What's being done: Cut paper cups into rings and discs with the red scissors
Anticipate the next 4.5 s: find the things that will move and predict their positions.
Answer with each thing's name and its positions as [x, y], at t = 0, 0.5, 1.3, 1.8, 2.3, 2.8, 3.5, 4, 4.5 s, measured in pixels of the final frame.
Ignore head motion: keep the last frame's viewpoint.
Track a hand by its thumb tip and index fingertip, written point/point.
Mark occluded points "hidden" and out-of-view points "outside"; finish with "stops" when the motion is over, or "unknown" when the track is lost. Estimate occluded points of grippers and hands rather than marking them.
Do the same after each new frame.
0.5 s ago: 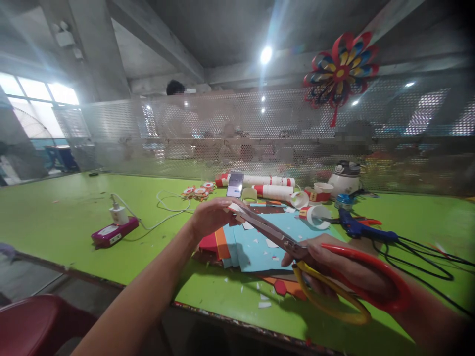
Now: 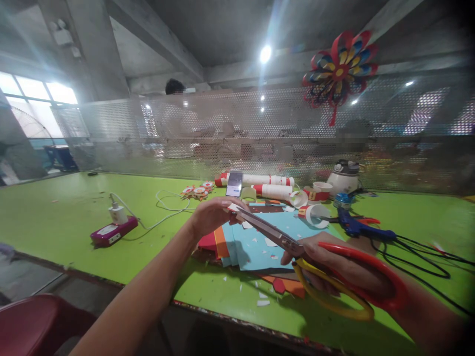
red and yellow scissors: [310, 256] [310, 256] [308, 253] [306, 252] [303, 248] [304, 252] [304, 247] [306, 247] [302, 244]
small white paper cup bottom: [235, 212] [237, 212] [237, 212] [239, 213] [237, 209] [236, 202] [236, 202] [236, 206] [239, 197]
left hand: [229, 205]/[244, 210] [230, 205]/[246, 212] [232, 205]/[245, 212] [234, 205]/[246, 212] [235, 204]/[245, 208] [233, 198]/[243, 198] [230, 195]/[242, 201] [233, 199]/[243, 205] [236, 198]/[245, 191]

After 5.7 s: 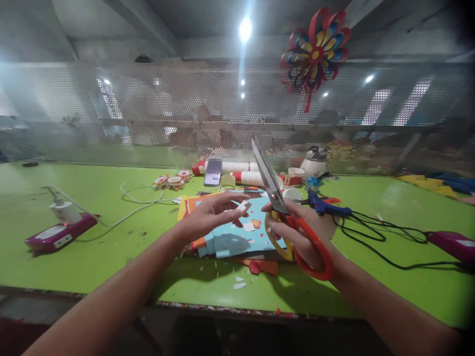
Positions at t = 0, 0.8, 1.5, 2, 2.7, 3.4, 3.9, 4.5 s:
red and yellow scissors: [286, 216] [269, 225] [264, 227] [264, 227] stops
small white paper cup bottom: [243, 208] [209, 175] [211, 177] [214, 178] stops
left hand: [243, 213]/[254, 203] [218, 186]/[213, 165] [218, 187]/[214, 166] [219, 189]/[216, 167] stops
right hand: [270, 223]/[265, 212] [253, 231]/[257, 221] [252, 233]/[261, 225] [253, 231]/[260, 221] [256, 231]/[259, 218] [258, 228]/[258, 215] stops

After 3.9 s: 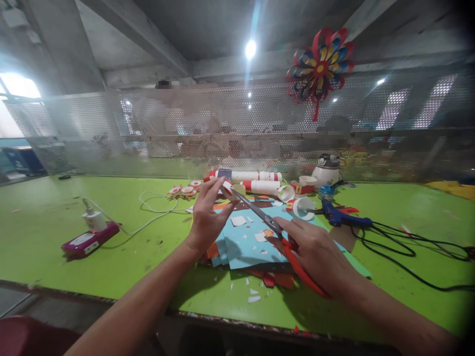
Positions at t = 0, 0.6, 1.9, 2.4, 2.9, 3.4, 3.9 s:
red and yellow scissors: [281, 236] [281, 237] [296, 222] [291, 243] stops
small white paper cup bottom: [227, 188] [228, 188] [230, 197] [224, 193] [225, 200] stops
left hand: [234, 202]/[229, 177] [233, 201]/[229, 178] [228, 209]/[235, 188] [221, 201]/[233, 186] [223, 207]/[235, 191] stops
right hand: [272, 238]/[270, 226] [273, 238]/[270, 227] [286, 230]/[277, 221] [279, 244]/[279, 257] [280, 239]/[293, 264] [279, 241]/[295, 266] [277, 243]/[295, 264]

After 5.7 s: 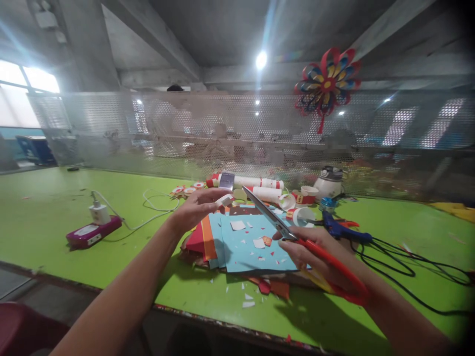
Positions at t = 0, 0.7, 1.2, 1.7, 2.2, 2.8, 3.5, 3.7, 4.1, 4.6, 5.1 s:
red and yellow scissors: [295, 240] [291, 245] [291, 254] stops
small white paper cup bottom: [224, 200] [221, 199] [221, 213] [225, 216] stops
left hand: [218, 207]/[230, 194] [212, 197]/[229, 199] [215, 200]/[231, 211] [220, 205]/[233, 213] [223, 203]/[236, 211] [222, 203]/[236, 211] [223, 205]/[235, 213] [224, 205]/[236, 215] [222, 205]/[234, 212] stops
right hand: [281, 244]/[283, 255] [278, 249]/[271, 248] [287, 261]/[272, 257] [288, 257]/[275, 278] [287, 253]/[300, 295] [285, 254]/[289, 285] [283, 255]/[312, 289] [284, 259]/[312, 289] [286, 253]/[306, 289] [286, 250]/[303, 295] [284, 250]/[287, 281]

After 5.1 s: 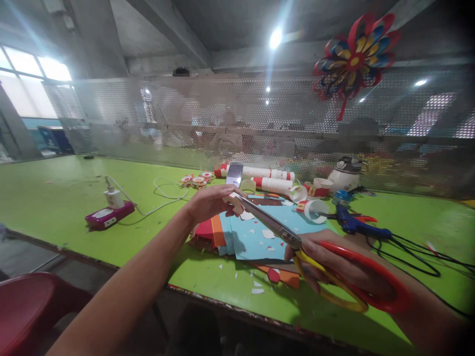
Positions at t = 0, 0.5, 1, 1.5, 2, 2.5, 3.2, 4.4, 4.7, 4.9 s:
red and yellow scissors: [309, 248] [309, 249] [307, 249] [308, 250] [301, 243] [298, 243] [296, 239] [299, 245] [301, 244] [306, 233]
small white paper cup bottom: [235, 203] [236, 204] [236, 204] [237, 205] [238, 202] [241, 190] stops
left hand: [234, 191]/[245, 200] [235, 193]/[247, 203] [235, 193]/[247, 201] [235, 194]/[247, 202] [235, 192]/[248, 199] [236, 188]/[248, 180] stops
right hand: [301, 241]/[302, 273] [300, 242]/[326, 285] [300, 243]/[312, 280] [297, 245]/[305, 277] [292, 245]/[308, 270] [282, 244]/[283, 251] [280, 245]/[283, 247] [280, 249]/[280, 246] [282, 242]/[285, 247] [287, 234]/[290, 243]

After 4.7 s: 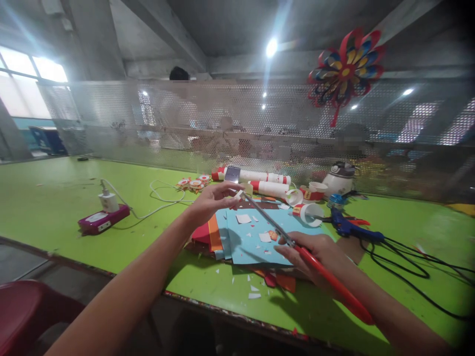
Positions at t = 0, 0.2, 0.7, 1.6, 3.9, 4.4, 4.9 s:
red and yellow scissors: [297, 247] [302, 236] [299, 234] [299, 231] stops
small white paper cup bottom: [238, 196] [237, 194] [238, 193] [238, 196] [245, 218] [246, 220] [251, 216]
left hand: [239, 200]/[245, 190] [237, 199]/[244, 187] [234, 196]/[243, 185] [231, 189]/[243, 190] [243, 204]/[253, 212] [244, 207]/[253, 213] [249, 204]/[256, 205]
right hand: [278, 245]/[281, 250] [283, 238]/[286, 246] [289, 238]/[283, 233] [298, 233]/[298, 229] unknown

